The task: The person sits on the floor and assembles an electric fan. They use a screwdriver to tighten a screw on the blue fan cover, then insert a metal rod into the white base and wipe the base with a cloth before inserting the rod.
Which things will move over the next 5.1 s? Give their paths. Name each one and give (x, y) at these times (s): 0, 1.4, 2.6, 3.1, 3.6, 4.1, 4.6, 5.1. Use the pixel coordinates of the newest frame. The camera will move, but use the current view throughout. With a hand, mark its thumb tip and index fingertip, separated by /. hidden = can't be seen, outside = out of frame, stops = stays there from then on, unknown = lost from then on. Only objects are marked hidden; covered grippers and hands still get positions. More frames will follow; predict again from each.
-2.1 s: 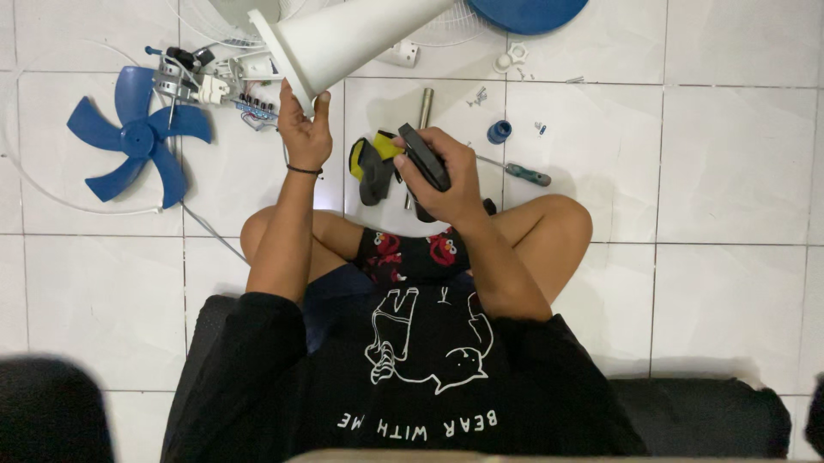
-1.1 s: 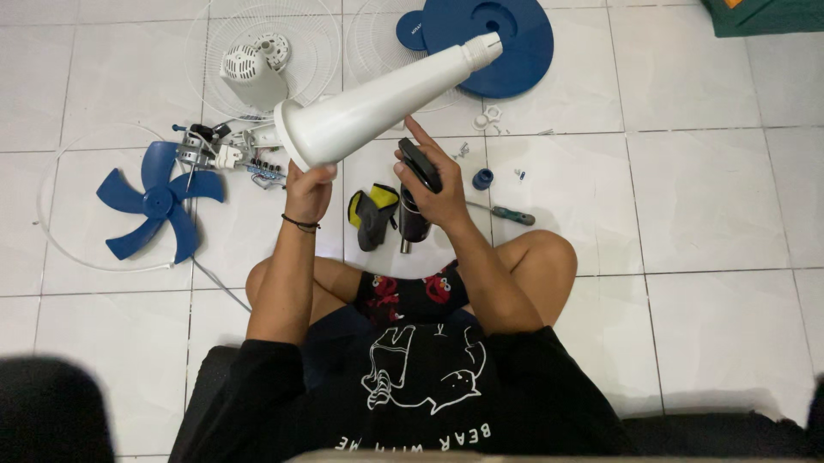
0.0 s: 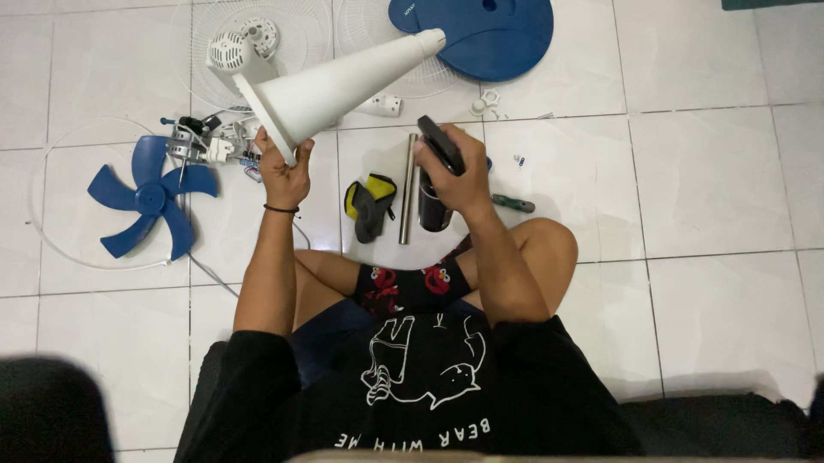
white conical fan column: (335, 87) (302, 113) (301, 129) (313, 133) (346, 117) (344, 149) (352, 133) (326, 156)
black spray bottle: (436, 180) (617, 216) (604, 209) stops
yellow and gray cloth: (368, 206) (368, 206) (352, 179) (379, 172) (323, 171) (387, 96) (319, 150) (390, 79)
left hand: (312, 142)/(308, 140) (273, 156)/(275, 151) (257, 181)/(263, 171) (272, 178)/(279, 166) (272, 176)/(303, 159) (292, 210)/(311, 211) (291, 206)/(311, 219) (270, 228)/(283, 243)
right hand: (415, 145)/(419, 145) (639, 203)/(662, 201) (372, 174)/(373, 175) (410, 150)/(391, 151) (320, 217)/(315, 197) (380, 108)/(378, 91) (280, 186)/(276, 164) (375, 105)/(373, 85)

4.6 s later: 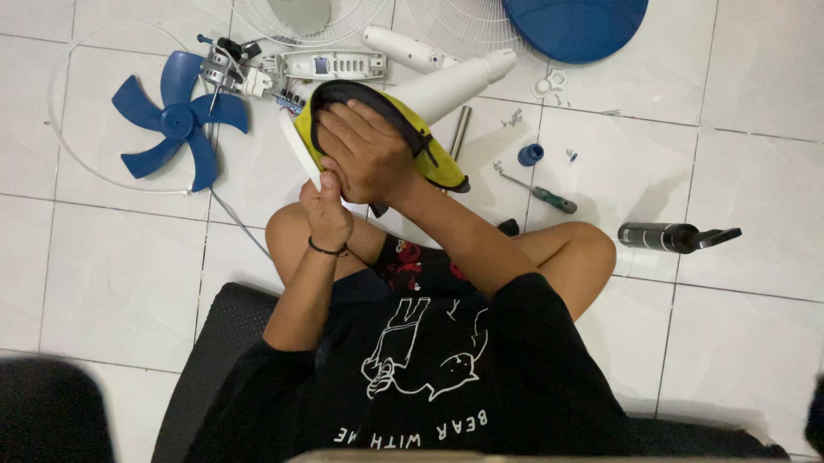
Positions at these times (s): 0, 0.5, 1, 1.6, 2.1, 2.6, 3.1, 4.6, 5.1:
white conical fan column: (406, 100) (371, 119) (405, 93) (375, 120) (375, 119) (375, 133) (382, 152) (367, 136) (351, 161)
yellow and gray cloth: (380, 131) (482, 63) (376, 119) (468, 85) (402, 109) (468, 125) (426, 159) (393, 133) (397, 193)
left hand: (329, 172)/(347, 187) (302, 189)/(312, 204) (318, 177)/(338, 184) (311, 175)/(314, 194) (293, 157)/(320, 167) (309, 183)/(304, 198) (373, 187)/(368, 191) (355, 167)/(357, 168) (320, 170)/(321, 160)
right hand: (322, 153)/(320, 126) (442, 76)/(442, 51) (313, 155)/(309, 125) (420, 91)/(421, 75) (346, 139)/(350, 110) (428, 92)/(437, 111) (362, 119)/(351, 124) (341, 173)/(339, 99) (369, 206)/(362, 143)

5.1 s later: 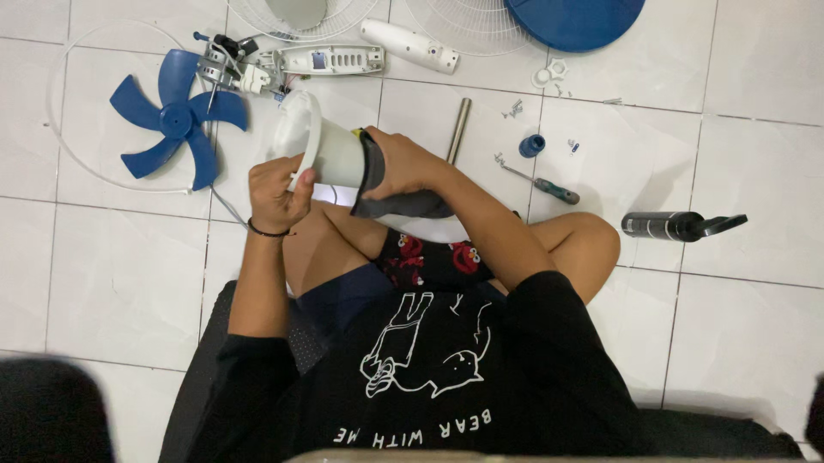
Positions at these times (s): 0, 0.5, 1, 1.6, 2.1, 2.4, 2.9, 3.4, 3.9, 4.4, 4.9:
white conical fan column: (345, 154) (359, 134) (384, 124) (321, 153) (362, 135) (356, 133) (397, 140) (391, 121) (321, 145) (367, 131) (377, 128)
yellow and gray cloth: (393, 186) (446, 120) (391, 124) (370, 176) (456, 128) (452, 116) (404, 131) (346, 128) (359, 149) (463, 119) (391, 123)
left hand: (313, 165)/(314, 155) (277, 111)/(293, 148) (342, 167)/(340, 169) (274, 172)/(266, 156) (280, 174)/(274, 149) (249, 108)/(273, 138) (333, 185)/(346, 166) (272, 190)/(303, 151) (309, 179)/(313, 174) (275, 168)/(290, 153) (338, 178)/(337, 169)
right hand: (365, 200)/(357, 136) (406, 125)/(404, 114) (328, 153)/(329, 98) (348, 194)/(341, 137) (422, 130)/(421, 123) (416, 119)/(416, 113) (327, 171)/(340, 123) (298, 190)/(281, 169) (335, 181)/(336, 118) (425, 113)/(425, 109) (334, 163)/(336, 124)

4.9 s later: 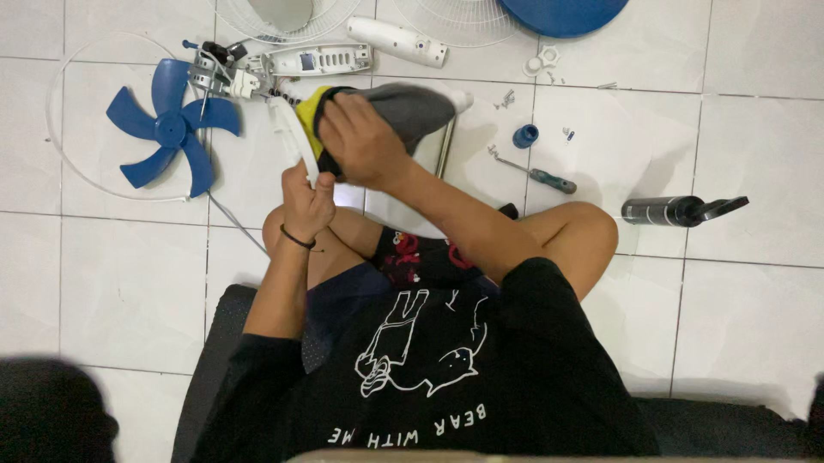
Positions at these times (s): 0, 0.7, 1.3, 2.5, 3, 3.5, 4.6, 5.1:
white conical fan column: (367, 122) (309, 143) (306, 138) (290, 125) (303, 100) (361, 133) (271, 96) (289, 96)
yellow and gray cloth: (380, 116) (397, 99) (425, 124) (427, 155) (434, 97) (446, 96) (360, 153) (393, 111)
left hand: (328, 175)/(329, 165) (268, 217)/(267, 209) (248, 198)/(244, 212) (186, 147)/(203, 159) (242, 169)/(237, 138) (273, 194)/(296, 160) (247, 164)/(277, 129) (288, 151)/(303, 133)
right hand: (324, 159)/(324, 120) (370, 106)/(377, 99) (397, 125)/(401, 101) (410, 148)/(411, 113) (444, 144)/(434, 96) (420, 92)/(413, 81) (370, 163)/(358, 149) (414, 131)/(406, 92)

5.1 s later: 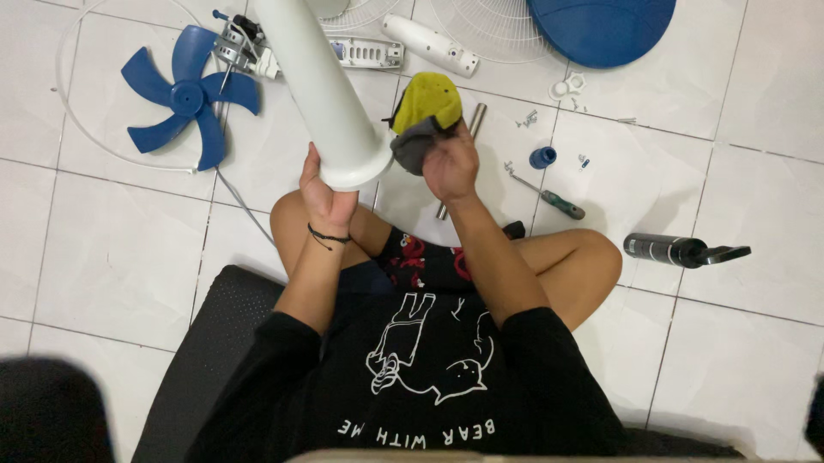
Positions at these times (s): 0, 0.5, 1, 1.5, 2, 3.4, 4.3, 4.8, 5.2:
white conical fan column: (322, 90) (390, 134) (310, 156) (307, 156) (353, 205) (317, 149) (358, 131) (337, 142) (334, 150)
yellow and gray cloth: (425, 118) (447, 157) (417, 147) (427, 150) (417, 181) (430, 193) (391, 198) (433, 140) (398, 219)
left hand: (313, 144)/(330, 127) (360, 163)/(327, 132) (270, 144)/(254, 124) (258, 146)/(254, 129) (359, 234)/(349, 207) (334, 154)/(329, 123) (378, 160)/(353, 111) (365, 137)/(341, 115) (353, 153)/(338, 124)
right hand: (442, 140)/(440, 102) (369, 168)/(394, 119) (416, 149)/(415, 138) (422, 188)/(405, 162) (397, 135)/(415, 148) (411, 179)/(393, 144) (361, 202)/(386, 137) (373, 162)/(389, 113) (372, 203)/(376, 139)

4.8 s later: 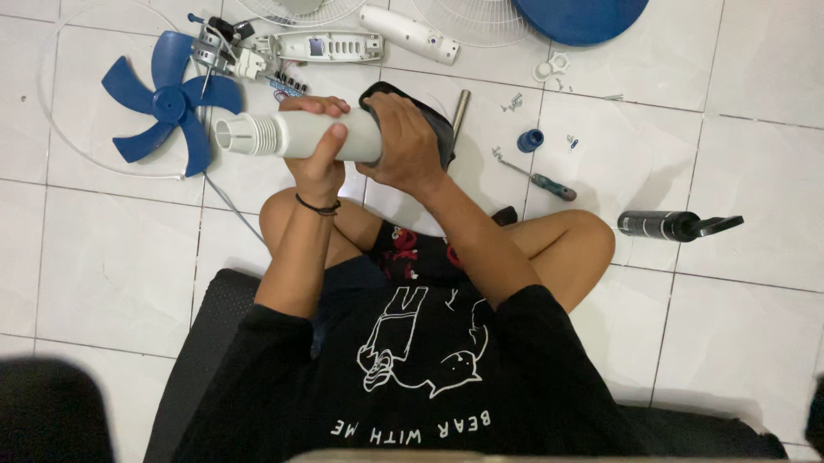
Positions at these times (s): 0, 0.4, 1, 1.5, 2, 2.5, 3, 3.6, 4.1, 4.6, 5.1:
white conical fan column: (315, 135) (313, 145) (337, 180) (351, 158) (334, 123) (361, 126) (360, 133) (309, 129) (301, 140) (338, 137) (334, 147)
yellow and gray cloth: (415, 126) (387, 210) (399, 179) (381, 190) (527, 168) (659, 185) (640, 185) (633, 176) stops
metal rod: (452, 144) (452, 144) (452, 144) (452, 144) (452, 144) (452, 144) (452, 144) (452, 144) (464, 151) (444, 165) (430, 164)
left hand: (344, 129)/(317, 106) (333, 146)/(316, 116) (354, 198)/(344, 174) (359, 163)/(342, 120) (337, 112)/(298, 90) (362, 117)/(327, 96) (363, 126)/(331, 104) (327, 129)/(305, 121) (261, 130)/(280, 115) (301, 109)/(337, 101) (308, 121)/(343, 117)
right hand: (356, 153)/(367, 101) (359, 195)/(358, 130) (386, 214)/(372, 137) (367, 187)/(377, 132) (560, 163)/(569, 160) (725, 182)/(734, 178) (670, 164)/(687, 166) (443, 173)/(459, 156) (459, 178)/(451, 170) (463, 242)/(460, 198) (468, 278)/(456, 243)

